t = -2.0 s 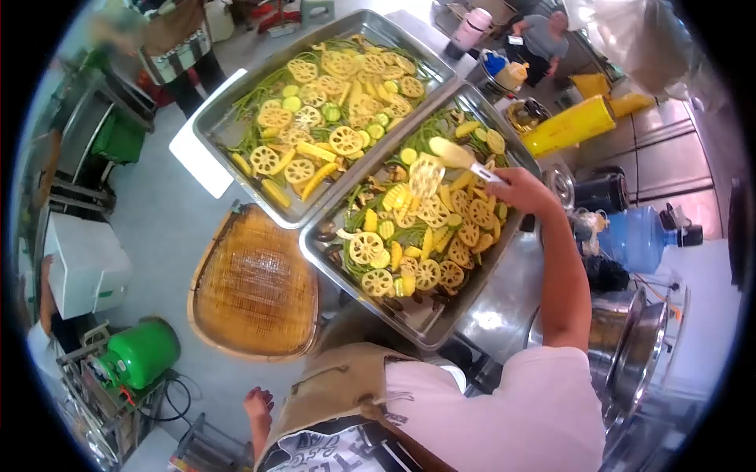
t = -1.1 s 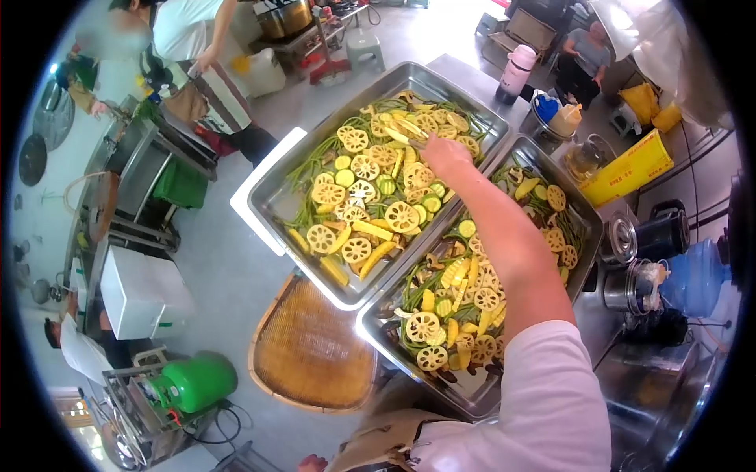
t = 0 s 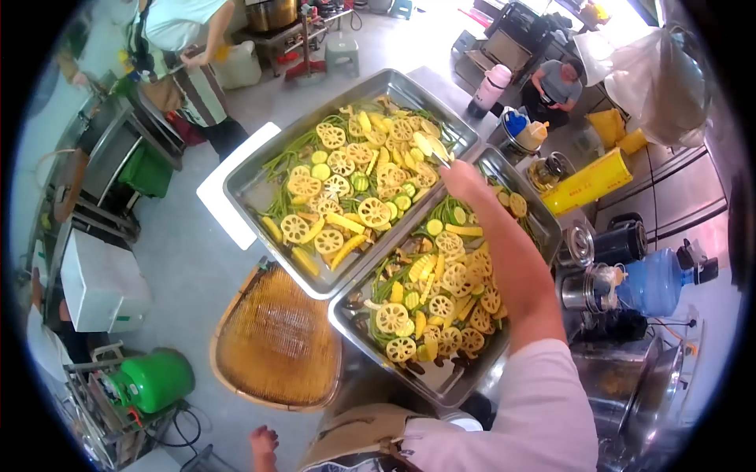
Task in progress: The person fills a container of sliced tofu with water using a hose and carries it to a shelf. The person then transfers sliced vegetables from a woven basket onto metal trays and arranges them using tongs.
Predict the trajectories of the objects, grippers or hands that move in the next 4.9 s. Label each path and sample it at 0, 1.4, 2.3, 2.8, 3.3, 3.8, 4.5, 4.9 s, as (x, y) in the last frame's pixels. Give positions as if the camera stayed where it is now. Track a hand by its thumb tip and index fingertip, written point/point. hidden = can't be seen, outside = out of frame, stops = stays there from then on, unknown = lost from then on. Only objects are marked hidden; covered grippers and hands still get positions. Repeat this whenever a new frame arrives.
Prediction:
metal tongs with pale yellow tips: (435, 153) (406, 208) (282, 207) (297, 192) (375, 220) (408, 182) (437, 331) (500, 301)
left hand: (268, 433)/(267, 427) (276, 430)/(273, 422) (277, 443)/(272, 435) (281, 446)/(277, 438) (282, 435)/(280, 426) (272, 441)/(269, 432) (268, 424)/(267, 418) (265, 424)/(265, 425)
right hand: (445, 173)/(454, 175) (429, 226)/(441, 215) (303, 227)/(311, 203) (337, 205)/(326, 182) (405, 243)/(412, 223) (437, 193)/(444, 174) (444, 361)/(466, 338) (507, 323)/(525, 300)

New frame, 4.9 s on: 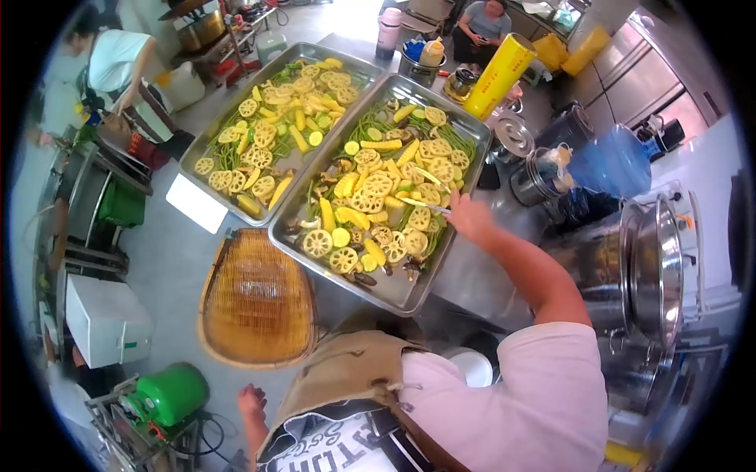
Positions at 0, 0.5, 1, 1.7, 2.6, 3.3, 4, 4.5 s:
metal tongs with pale yellow tips: (431, 196) (451, 135) (442, 189) (467, 167) (404, 179) (412, 192) (404, 195) (407, 179)
left hand: (255, 386)/(256, 387) (297, 407)/(296, 404) (293, 393)/(289, 388) (292, 403)/(287, 396) (286, 389)/(284, 384) (302, 410)/(301, 407) (299, 407)/(297, 402) (301, 405)/(296, 399)
right hand: (446, 217)/(457, 190) (456, 153)/(468, 143) (456, 208)/(469, 191) (484, 182)/(492, 175) (423, 202)/(431, 176) (433, 211)/(437, 196) (426, 210)/(431, 186) (443, 188)/(436, 176)

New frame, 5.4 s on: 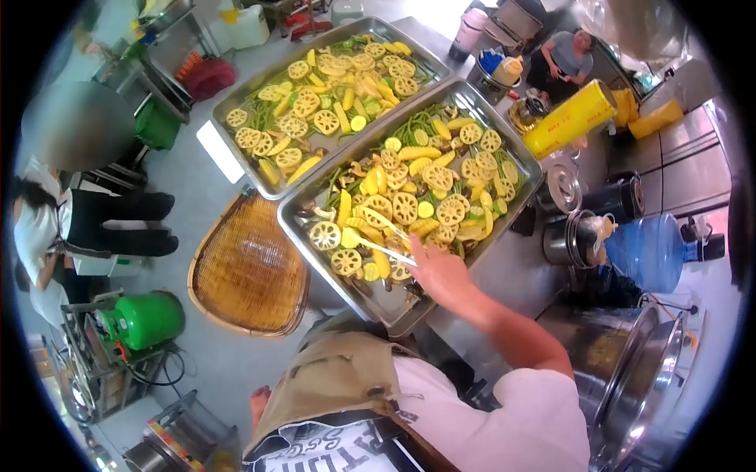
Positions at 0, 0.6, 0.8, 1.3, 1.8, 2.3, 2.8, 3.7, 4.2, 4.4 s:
metal tongs with pale yellow tips: (386, 240) (463, 155) (461, 143) (449, 148) (427, 97) (438, 173) (403, 202) (349, 87) (404, 62) (372, 67)
left hand: (268, 391)/(269, 390) (262, 387)/(261, 383) (265, 391)/(266, 388) (268, 388)/(267, 382) (264, 385)/(262, 381) (266, 383)/(266, 378) (257, 367)/(254, 357) (259, 388)/(257, 380) (266, 397)/(266, 390) (265, 396)/(265, 390)
right hand: (418, 266)/(415, 237) (478, 182)/(487, 166) (479, 170)/(486, 151) (473, 167)/(474, 147) (454, 119)/(455, 108) (462, 189)/(464, 174) (439, 221)/(436, 201) (386, 109)/(381, 91) (417, 82)/(422, 71) (398, 82)/(400, 74)

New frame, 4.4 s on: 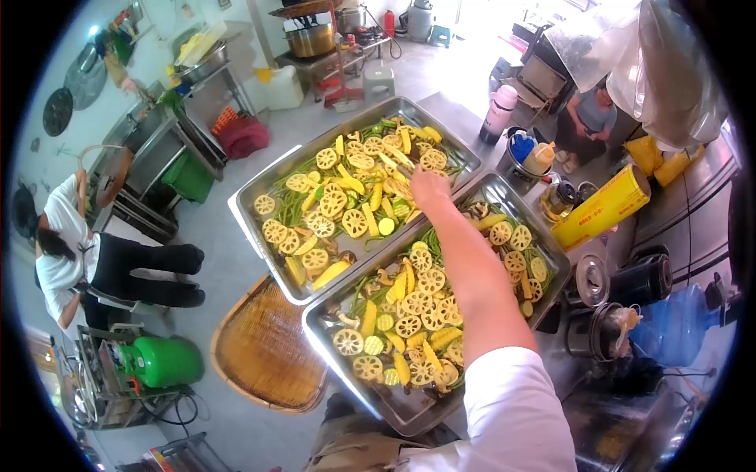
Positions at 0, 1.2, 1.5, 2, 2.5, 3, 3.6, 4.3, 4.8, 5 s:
metal tongs with pale yellow tips: (400, 165) (465, 350) (451, 400) (540, 307) (507, 262) (473, 253) (495, 253) (469, 368) (306, 267) (295, 249)
left hand: (277, 463)/(278, 457) (268, 438)/(270, 432) (268, 420)/(269, 412) (265, 423)/(268, 417) (267, 431)/(267, 424) (274, 456)/(272, 451) (283, 451)/(282, 446) (269, 434)/(269, 425) (260, 441)/(261, 438) (254, 446)/(254, 443)
right hand: (427, 183)/(429, 172) (485, 381)/(492, 355) (466, 429)/(476, 400) (540, 333)/(554, 318) (513, 288)/(521, 277) (492, 287)/(492, 265) (506, 277)/(513, 260) (482, 399)/(496, 371) (322, 292)/(334, 272) (314, 264)/(324, 259)

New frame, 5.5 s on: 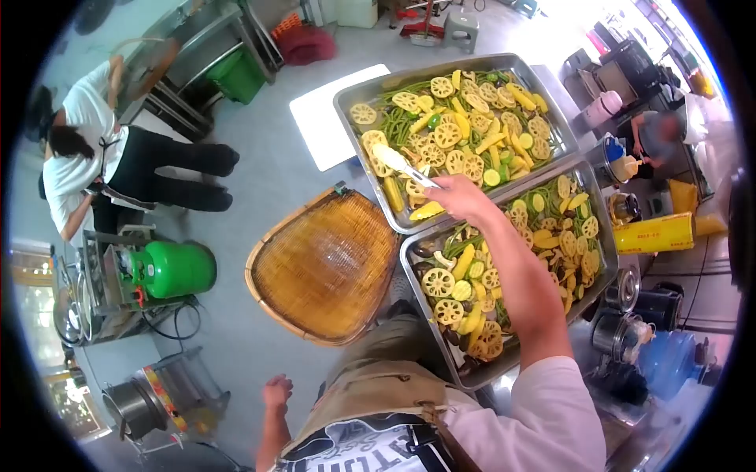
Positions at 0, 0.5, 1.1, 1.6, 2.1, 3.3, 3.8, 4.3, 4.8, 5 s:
metal tongs with pale yellow tips: (408, 169) (546, 301) (537, 316) (571, 268) (572, 246) (588, 286) (558, 195) (445, 154) (425, 148) (486, 128)
left hand: (286, 384)/(285, 376) (295, 367)/(297, 363) (281, 340)/(282, 342) (277, 346)/(271, 347) (272, 349)/(265, 347) (274, 349)/(273, 344) (274, 351)/(276, 341) (273, 380)/(273, 369) (274, 374)/(273, 367) (274, 369)/(273, 364)
right hand: (427, 193)/(427, 191) (561, 335)/(562, 326) (533, 348)/(546, 339) (564, 293)/(568, 290) (567, 271)/(573, 270) (582, 310)/(589, 309) (562, 227)/(571, 223) (474, 185)/(477, 173) (457, 181)/(457, 168) (505, 163)/(506, 149)

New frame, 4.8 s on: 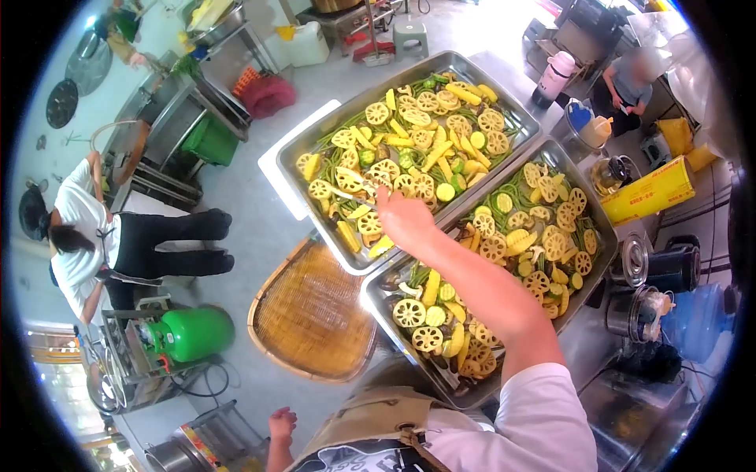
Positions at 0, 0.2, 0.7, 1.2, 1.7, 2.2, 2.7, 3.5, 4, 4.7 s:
metal tongs with pale yellow tips: (356, 189) (417, 145) (499, 118) (503, 143) (509, 142) (468, 183) (454, 234) (545, 345) (536, 317) (586, 311)
left hand: (290, 415)/(289, 409) (286, 412)/(286, 407) (291, 426)/(291, 421) (285, 411)/(286, 406) (291, 413)/(289, 405) (295, 415)/(293, 405) (296, 406)/(295, 399) (301, 393)/(304, 395) (337, 424)/(337, 420) (339, 413)/(352, 408)
right hand: (397, 212)/(394, 199) (447, 176)/(446, 160) (514, 139)/(513, 139) (530, 161)/(528, 164) (536, 153)/(536, 157) (496, 199)/(504, 191) (477, 271)/(490, 245) (543, 377)/(554, 366) (545, 346)/(555, 325) (580, 347)/(600, 324)

